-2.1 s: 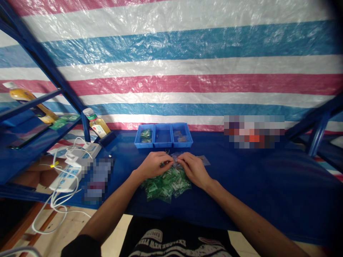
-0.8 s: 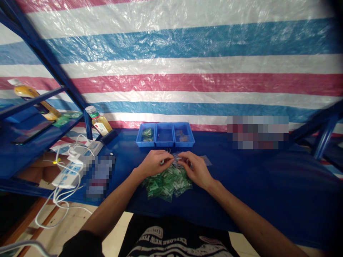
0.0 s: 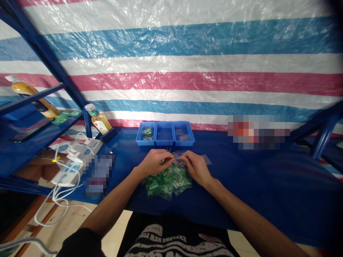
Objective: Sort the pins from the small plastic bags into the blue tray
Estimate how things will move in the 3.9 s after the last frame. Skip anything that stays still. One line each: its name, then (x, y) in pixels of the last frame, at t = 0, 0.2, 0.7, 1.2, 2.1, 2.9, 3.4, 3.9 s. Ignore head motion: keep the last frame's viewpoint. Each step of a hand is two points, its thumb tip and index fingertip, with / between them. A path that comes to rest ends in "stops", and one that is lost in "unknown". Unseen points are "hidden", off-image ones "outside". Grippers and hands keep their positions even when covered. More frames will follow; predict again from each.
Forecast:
right hand: (182, 157)/(183, 163) (180, 160)/(183, 166) (178, 163)/(177, 164) (179, 162)/(176, 162) (179, 161)/(179, 163) (181, 161)/(178, 162) (180, 161)/(178, 159) (182, 157)/(183, 164)

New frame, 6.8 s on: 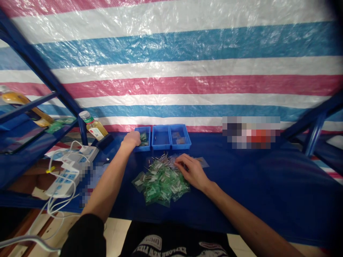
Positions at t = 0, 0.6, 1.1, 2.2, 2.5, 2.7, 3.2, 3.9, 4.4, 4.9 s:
small metal pin: hidden hidden (151, 131) (156, 139) stops
left hand: (137, 144)/(137, 139) (141, 142)/(139, 138) (154, 133)/(153, 134) (163, 159)/(165, 158) (166, 161)/(166, 160) (166, 161)/(166, 161) (167, 161)/(167, 161) (172, 165)/(171, 164) (172, 166)/(166, 168) (173, 166)/(171, 166)
right hand: (177, 165)/(176, 166) (177, 164)/(175, 166) (177, 165)/(175, 167) (181, 158)/(179, 161) (172, 175)/(173, 169) (174, 199)/(172, 180) (174, 198)/(176, 185) (175, 167)/(174, 165) (175, 167)/(177, 166) (176, 167)/(175, 168)

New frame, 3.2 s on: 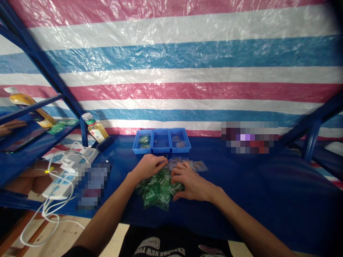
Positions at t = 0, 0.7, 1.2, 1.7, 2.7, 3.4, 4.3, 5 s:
left hand: (167, 164)/(167, 163) (172, 168)/(171, 167) (171, 168)/(165, 171) (172, 168)/(171, 169) (170, 168)/(172, 167) (172, 170)/(173, 167) (170, 167)/(173, 156) (169, 163)/(171, 164)
right hand: (173, 201)/(175, 188) (174, 170)/(173, 167) (175, 169)/(176, 169) (175, 169)/(175, 171) (176, 170)/(174, 168) (175, 169)/(175, 171) (179, 166)/(177, 161) (178, 166)/(175, 159)

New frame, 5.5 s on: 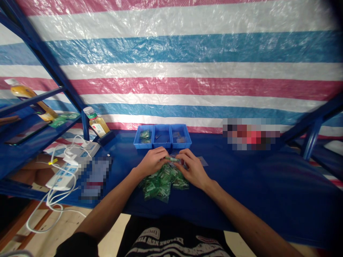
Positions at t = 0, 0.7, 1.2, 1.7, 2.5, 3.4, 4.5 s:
small green plastic bag: (173, 160) (145, 136) stops
left hand: (171, 160)/(170, 162) (144, 136)/(145, 135) (146, 137)/(147, 140) (149, 141)/(148, 145) (156, 144)/(157, 145) stops
right hand: (177, 163)/(175, 162) (177, 162)/(176, 152) (177, 162)/(175, 154) (167, 189)/(165, 174) (166, 205)/(161, 185) (163, 194)/(164, 190) (165, 183)/(167, 183)

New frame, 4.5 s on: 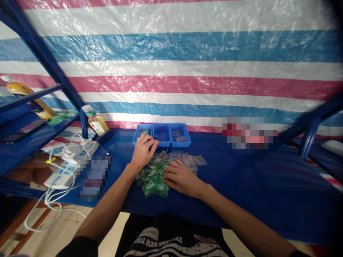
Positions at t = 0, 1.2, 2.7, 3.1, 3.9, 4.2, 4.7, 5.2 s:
left hand: (158, 143)/(158, 145) (170, 160)/(171, 157) (172, 161)/(172, 160) (172, 160)/(169, 162) (171, 159)/(171, 159) (174, 163)/(171, 161) (174, 163)/(172, 160) (173, 162)/(169, 162)
right hand: (165, 182)/(166, 181) (182, 157)/(180, 158) (176, 161)/(176, 161) (175, 161)/(175, 161) (174, 162)/(178, 166) (175, 162)/(180, 166) (176, 160)/(177, 163) (176, 160)/(176, 163)

